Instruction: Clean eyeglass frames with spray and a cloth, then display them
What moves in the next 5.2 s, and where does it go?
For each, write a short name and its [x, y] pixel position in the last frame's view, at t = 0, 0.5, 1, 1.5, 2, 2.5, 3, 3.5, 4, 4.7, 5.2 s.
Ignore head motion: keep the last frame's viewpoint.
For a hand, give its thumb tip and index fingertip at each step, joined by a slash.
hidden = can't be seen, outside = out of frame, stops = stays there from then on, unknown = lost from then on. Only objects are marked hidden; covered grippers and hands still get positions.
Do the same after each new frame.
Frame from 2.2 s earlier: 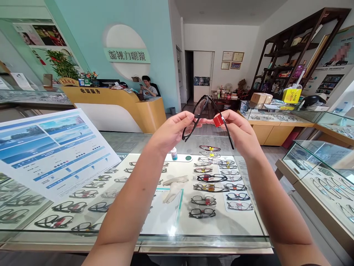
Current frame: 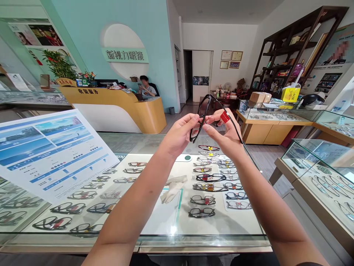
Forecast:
black eyeglasses with red tag: [208, 115] [205, 115] [209, 117] [211, 119] [206, 113] [200, 112] [199, 120] [201, 121] stops
left hand: [201, 113]/[199, 121] [202, 113]/[201, 120] [203, 118]/[200, 126] [207, 118]/[203, 126] [195, 110]/[195, 120] [190, 107]/[192, 117] [190, 108]/[191, 117] [192, 109]/[192, 119] [195, 109]/[193, 118] [197, 111]/[194, 121] [198, 112]/[196, 122]
right hand: [205, 126]/[208, 125] [199, 127]/[204, 128] [211, 127]/[219, 124] [208, 124]/[216, 122] [213, 128]/[218, 117] [209, 133]/[204, 130] [204, 148]/[200, 159] [205, 145]/[203, 147] [206, 135]/[209, 137] [203, 139]/[205, 139] [203, 138]/[205, 139]

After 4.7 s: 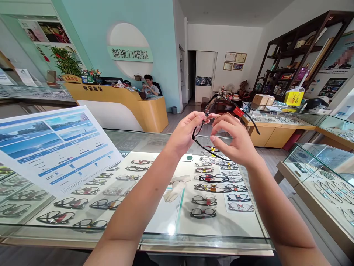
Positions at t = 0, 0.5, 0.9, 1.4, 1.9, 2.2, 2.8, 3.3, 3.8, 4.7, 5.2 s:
black eyeglasses with red tag: [210, 120] [211, 121] [212, 121] [214, 121] [215, 122] [218, 122] [216, 122] [211, 126] [210, 126] [216, 128] [209, 136]
left hand: [206, 111]/[202, 122] [208, 112]/[204, 122] [209, 113]/[206, 121] [212, 115]/[208, 123] [214, 119]/[209, 125] [217, 120]/[212, 127] [210, 119]/[208, 120] [210, 120]/[209, 123] [209, 121]/[207, 124] [213, 127]/[212, 127] [207, 148]/[207, 147]
right hand: [211, 140]/[213, 139] [211, 138]/[213, 139] [210, 137]/[213, 137] [206, 136]/[205, 126] [203, 138]/[203, 127] [205, 133]/[206, 131] [206, 136]/[204, 132] [203, 141]/[203, 139] [202, 141]/[202, 140] [211, 143]/[209, 143] [208, 155]/[212, 157]

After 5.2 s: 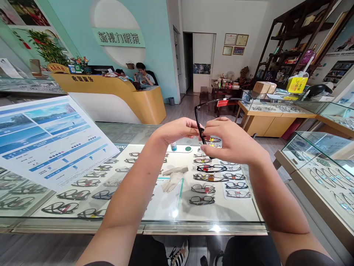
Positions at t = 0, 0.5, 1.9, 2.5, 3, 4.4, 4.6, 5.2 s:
black eyeglasses with red tag: [205, 126] [195, 142] [193, 147] [194, 143] [189, 163] [190, 174] [192, 171] [212, 152]
left hand: [202, 139]/[203, 138] [197, 156]/[200, 155] [195, 158]/[197, 156] [197, 151]/[197, 151] [192, 169]/[195, 163] [192, 181]/[189, 175] [192, 176]/[191, 171] [179, 144]/[174, 141]
right hand: [202, 146]/[207, 148] [199, 165]/[210, 165] [199, 169]/[208, 170] [197, 165]/[205, 166] [195, 186]/[201, 185] [191, 194]/[192, 190] [193, 189]/[192, 185] [213, 157]/[205, 160]

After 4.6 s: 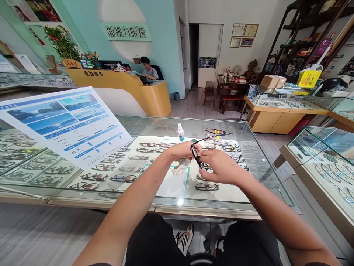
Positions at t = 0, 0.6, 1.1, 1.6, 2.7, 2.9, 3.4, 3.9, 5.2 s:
black eyeglasses with red tag: [199, 156] [219, 137] [218, 134] [214, 137] [206, 147] [208, 143] [214, 137] [228, 133] [231, 138]
small spray bottle: [181, 133] [180, 132] [192, 139] [190, 141] [194, 144] [195, 143] [196, 146] [179, 129] [178, 132]
left hand: [199, 160]/[198, 156] [186, 133]/[182, 131] [189, 124]/[194, 143] [185, 122]/[193, 146] [193, 130]/[195, 149] [194, 130]/[195, 151] [204, 138]/[198, 154] [182, 135]/[179, 132] [194, 140]/[193, 141]
right hand: [200, 171]/[199, 168] [219, 142]/[212, 145] [216, 139]/[208, 140] [212, 142]/[206, 143] [203, 154]/[197, 157] [207, 148]/[200, 152] [213, 140]/[204, 141] [231, 128]/[221, 131] [235, 123]/[228, 127]

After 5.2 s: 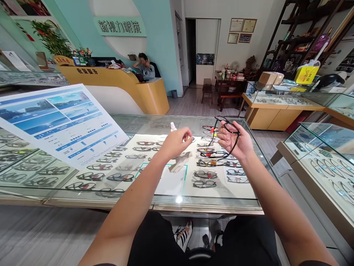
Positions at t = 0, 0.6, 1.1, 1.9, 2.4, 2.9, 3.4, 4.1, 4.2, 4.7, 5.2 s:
black eyeglasses with red tag: [227, 134] [225, 135] [221, 133] [214, 135] [205, 143] [206, 142] [207, 141] [206, 144] stops
beige cleaning cloth: [180, 162] [177, 164] [184, 139] [191, 141] [190, 140] [191, 142] [194, 141] [193, 144] [191, 144] [194, 139] [194, 140]
left hand: [191, 138]/[189, 139] [185, 162]/[183, 159] [187, 135]/[184, 135] [195, 130]/[192, 134] [192, 129]/[194, 132] [193, 130]/[197, 131] [198, 139]/[198, 130] [203, 137]/[202, 140] [202, 136]/[201, 140] [203, 137]/[202, 138] [204, 139]/[203, 141]
right hand: [231, 120]/[224, 124] [229, 122]/[221, 125] [224, 126]/[215, 130] [215, 134]/[207, 140] [204, 148]/[199, 154] [204, 146]/[201, 153] [207, 143]/[200, 151] [204, 147]/[202, 156] [202, 150]/[200, 160] [204, 145]/[199, 156] [204, 146]/[199, 157]

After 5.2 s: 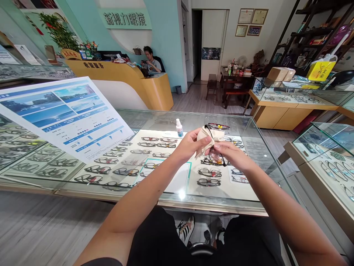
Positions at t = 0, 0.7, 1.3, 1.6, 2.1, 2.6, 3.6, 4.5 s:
left hand: [213, 138]/[211, 140] [211, 135]/[208, 135] [209, 133]/[210, 131] [210, 133]/[203, 129] [210, 133]/[203, 126] [212, 132]/[207, 133] [214, 139]/[209, 141] [211, 143]/[209, 140]
right hand: [212, 145]/[207, 157] [214, 142]/[207, 153] [212, 144]/[207, 155] [212, 145]/[206, 156] [213, 144]/[207, 155] [213, 143]/[207, 155] [212, 145]/[208, 157] [214, 143]/[212, 149]

